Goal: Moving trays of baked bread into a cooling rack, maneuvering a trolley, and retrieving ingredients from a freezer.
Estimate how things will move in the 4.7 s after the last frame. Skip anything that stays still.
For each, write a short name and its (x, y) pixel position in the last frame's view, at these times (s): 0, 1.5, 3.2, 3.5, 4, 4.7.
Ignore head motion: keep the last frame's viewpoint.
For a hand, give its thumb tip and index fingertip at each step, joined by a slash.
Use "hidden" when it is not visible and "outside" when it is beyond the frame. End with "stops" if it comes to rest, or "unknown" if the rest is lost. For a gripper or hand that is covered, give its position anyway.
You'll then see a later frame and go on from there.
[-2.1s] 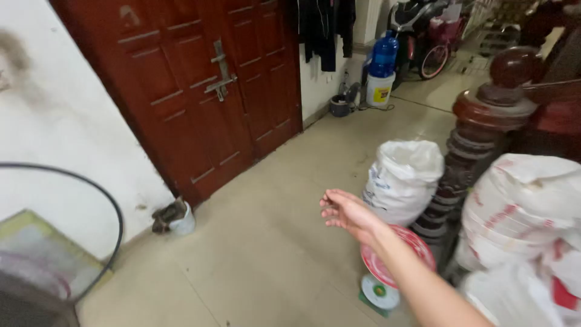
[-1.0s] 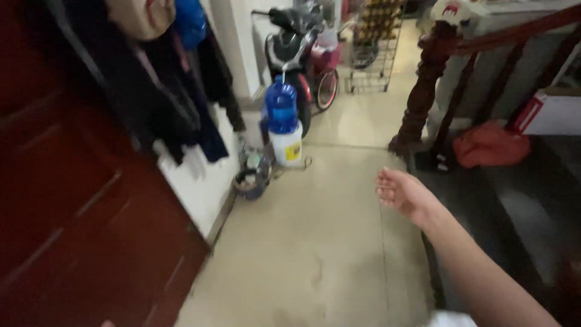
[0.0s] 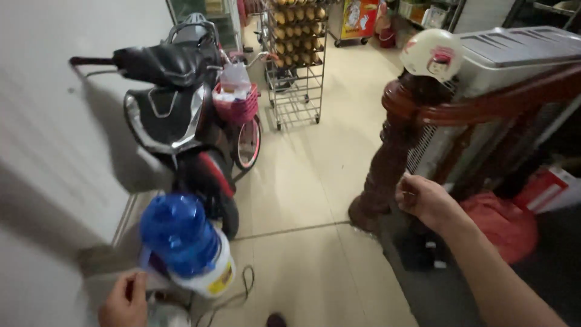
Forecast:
left hand: (142, 277)/(139, 278) (268, 11)/(268, 11) unknown
right hand: (408, 175)/(402, 185) outside/(337, 4) outside outside outside outside

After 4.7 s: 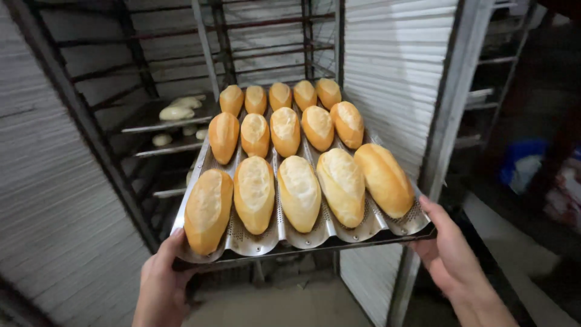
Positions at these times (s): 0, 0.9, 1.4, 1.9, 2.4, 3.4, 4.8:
perforated metal tray of bread rolls: (290, 163) (284, 83) (275, 69) (276, 65) (276, 63) hidden hidden
left hand: (174, 236)/(195, 238) (220, 117)/(228, 122) (229, 81)/(227, 97) (234, 76)/(236, 91) (236, 77)/(243, 98) outside unknown
right hand: (425, 203)/(403, 200) (352, 96)/(345, 100) (328, 71)/(326, 82) (326, 65)/(323, 79) (321, 76)/(315, 90) (105, 258)/(106, 266) unknown

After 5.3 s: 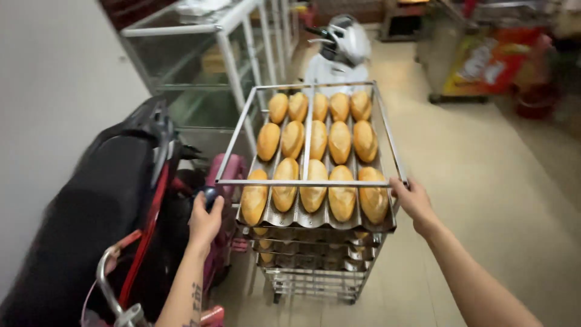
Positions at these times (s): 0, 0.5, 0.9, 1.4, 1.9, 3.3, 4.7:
perforated metal tray of bread rolls: (316, 154) (316, 154) (316, 154) (316, 154) (316, 154) (458, 63) (417, 187)
wheeled metal tray trolley: (313, 204) (324, 205) (348, 202) (386, 185) (413, 161) (454, 116) (454, 116)
left hand: (222, 198)/(202, 194) (236, 180)/(232, 179) (266, 166)/(263, 168) (313, 145)/(311, 148) (348, 119)/(345, 124) (385, 104)/(384, 109) (315, 189)/(314, 203)
right hand: (390, 179)/(394, 185) (417, 192)/(416, 203) (455, 191)/(454, 201) (494, 174)/(492, 184) (517, 145)/(518, 153) (519, 133)/(513, 141) (521, 275)/(489, 282)

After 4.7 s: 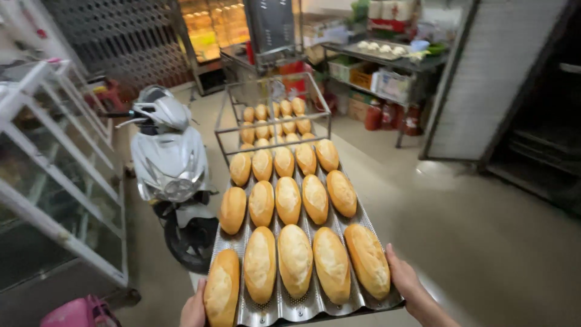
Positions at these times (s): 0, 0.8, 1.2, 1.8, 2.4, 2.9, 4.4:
perforated metal tray of bread rolls: (290, 223) outside outside outside outside outside outside
left hand: (202, 281)/(210, 294) (432, 191)/(430, 217) (580, 144)/outside outside outside outside outside
right hand: (389, 248)/(377, 265) outside outside outside outside outside outside

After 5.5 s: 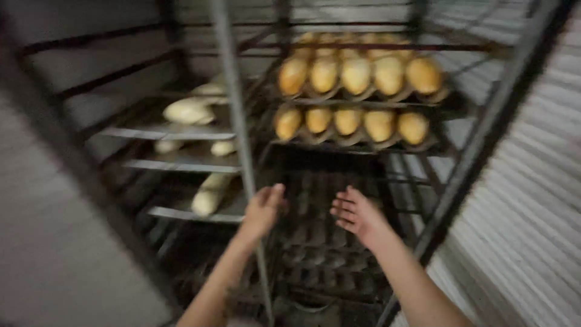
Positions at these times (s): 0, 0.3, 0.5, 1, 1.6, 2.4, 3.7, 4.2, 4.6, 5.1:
left hand: (283, 186)/(277, 191) outside/(210, 307) outside unknown
right hand: (349, 185)/(340, 195) (221, 276)/(192, 296) outside unknown

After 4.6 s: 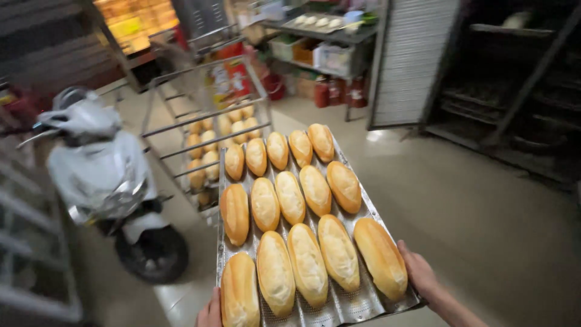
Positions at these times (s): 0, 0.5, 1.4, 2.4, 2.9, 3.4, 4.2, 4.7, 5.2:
perforated metal tray of bread rolls: (298, 223) (427, 158) outside outside outside outside outside outside outside
left hand: (222, 297)/(220, 286) (333, 185)/(337, 197) (529, 59)/(526, 74) (561, 29)/(550, 45) outside/(574, 26) outside outside outside outside
right hand: (402, 244)/(387, 264) (548, 217)/(519, 227) outside outside outside outside outside outside outside

